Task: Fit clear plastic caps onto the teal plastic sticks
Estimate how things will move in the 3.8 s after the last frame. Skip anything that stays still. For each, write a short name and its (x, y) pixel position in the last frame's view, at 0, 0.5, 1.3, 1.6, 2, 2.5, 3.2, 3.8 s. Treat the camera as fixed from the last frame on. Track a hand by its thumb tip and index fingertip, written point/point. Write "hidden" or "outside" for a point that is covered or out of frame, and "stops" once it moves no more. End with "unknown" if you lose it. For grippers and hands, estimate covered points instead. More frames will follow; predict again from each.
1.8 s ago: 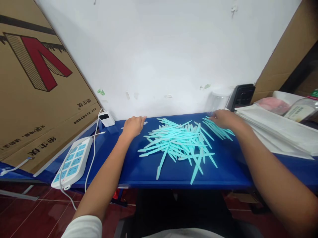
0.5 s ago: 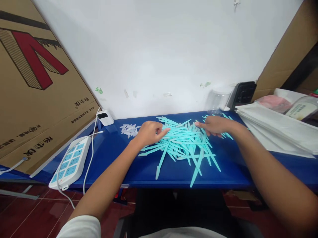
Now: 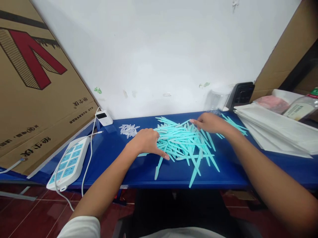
bunch of teal plastic sticks: hidden (148, 155) (157, 136) (160, 130) (168, 133) (169, 130) (171, 132) (169, 133)
left hand: (168, 159)/(152, 146) (159, 155)/(152, 147) (157, 137)/(152, 141) (163, 127)/(159, 131) (172, 139)/(171, 130) (171, 132)/(165, 124) (166, 125)/(161, 132) (165, 122)/(156, 134)
right hand: (188, 121)/(201, 131) (188, 122)/(199, 131) (190, 122)/(198, 129) (188, 121)/(194, 126) (170, 135)/(167, 130) (176, 125)/(178, 130) (175, 127)/(182, 134) (172, 131)/(181, 139)

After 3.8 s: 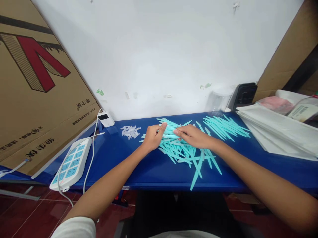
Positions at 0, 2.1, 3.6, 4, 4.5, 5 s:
bunch of teal plastic sticks: (170, 134) (224, 119) hidden hidden hidden hidden
bunch of teal plastic sticks: hidden hidden (203, 117) (184, 120) (173, 129) (176, 139)
left hand: (166, 124)/(157, 136) (138, 121)/(132, 125) (161, 127)/(156, 132) (165, 124)/(162, 132) (172, 129)/(163, 138) (173, 130)/(167, 141)
right hand: (174, 133)/(183, 141) (218, 116)/(229, 120) (201, 116)/(204, 117) (182, 121)/(185, 123) (173, 132)/(176, 134) (173, 133)/(178, 137)

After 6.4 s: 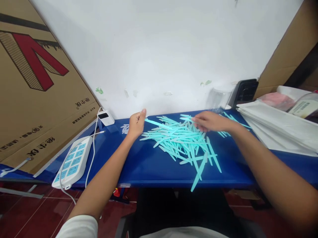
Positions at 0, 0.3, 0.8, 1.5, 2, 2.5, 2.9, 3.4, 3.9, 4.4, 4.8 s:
bunch of teal plastic sticks: (188, 119) (216, 117) hidden hidden hidden hidden hidden hidden hidden hidden hidden
teal plastic stick: (159, 124) (167, 128) (169, 133) hidden hidden hidden hidden hidden hidden hidden hidden
bunch of teal plastic sticks: hidden hidden hidden hidden hidden hidden hidden hidden hidden (181, 122) (194, 112)
left hand: (147, 110)/(142, 122) (157, 115)/(149, 126) (165, 119)/(157, 130) (139, 121)/(132, 126) (169, 146)/(165, 128) (172, 136)/(167, 131) (173, 134)/(166, 129) (170, 129)/(165, 127) (174, 130)/(170, 125) (174, 130)/(170, 122) (177, 133)/(173, 126)
right hand: (192, 121)/(198, 128) (216, 115)/(221, 118) (171, 139)/(175, 143) (209, 115)/(210, 115) (190, 125)/(191, 126) (176, 137)/(173, 123) (177, 129)/(175, 129) (177, 129)/(172, 122) (176, 127)/(177, 127) (186, 124)/(189, 125) (194, 116)/(199, 118)

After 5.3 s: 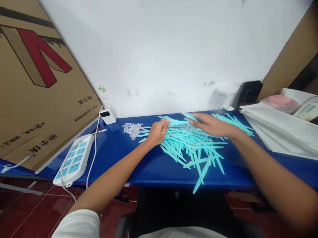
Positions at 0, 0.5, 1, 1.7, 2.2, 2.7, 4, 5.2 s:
bunch of teal plastic sticks: (188, 119) (186, 121) (182, 123) (182, 124) (179, 124) (179, 126) (226, 111) hidden
left hand: (169, 121)/(165, 130) (169, 120)/(165, 128) (170, 119)/(163, 128) (168, 120)/(162, 130) (168, 119)/(162, 129) (168, 119)/(162, 129) (140, 117)/(134, 120) (174, 124)/(168, 130)
right hand: (190, 121)/(186, 122) (186, 125)/(181, 125) (181, 126)/(181, 131) (184, 126)/(183, 129) (180, 125)/(187, 130) (179, 129)/(187, 133) (220, 114)/(225, 117) (181, 129)/(187, 131)

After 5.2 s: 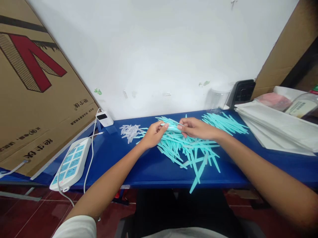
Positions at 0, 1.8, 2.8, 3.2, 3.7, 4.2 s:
left hand: (169, 125)/(164, 131) (137, 124)/(131, 128) (150, 118)/(147, 123) (145, 129)/(142, 125) (155, 141)/(152, 133) (161, 136)/(154, 136)
right hand: (177, 130)/(182, 131) (221, 114)/(230, 115) (204, 116)/(205, 118) (214, 114)/(217, 114) (206, 116)/(208, 117) (204, 117)/(206, 118)

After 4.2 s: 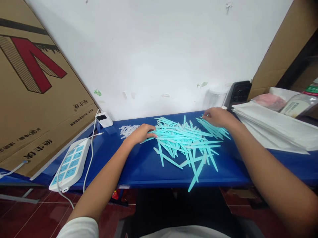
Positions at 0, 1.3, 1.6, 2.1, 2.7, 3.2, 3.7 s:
bunch of teal plastic sticks: hidden (172, 125) (171, 124) (174, 121) (173, 120) (220, 110) hidden
teal plastic stick: hidden (167, 117) (165, 117) (155, 122) (155, 120) (120, 126) (142, 125)
left hand: (160, 136)/(153, 136) (164, 124)/(160, 132) (163, 123)/(162, 131) (160, 120)/(159, 128) (159, 119)/(156, 128) (135, 120)/(129, 124) (152, 122)/(148, 126)
right hand: (203, 118)/(204, 118) (178, 122)/(178, 126) (179, 121)/(179, 124) (179, 116)/(180, 121) (181, 116)/(180, 116) (226, 107)/(225, 109) (210, 110)/(209, 109)

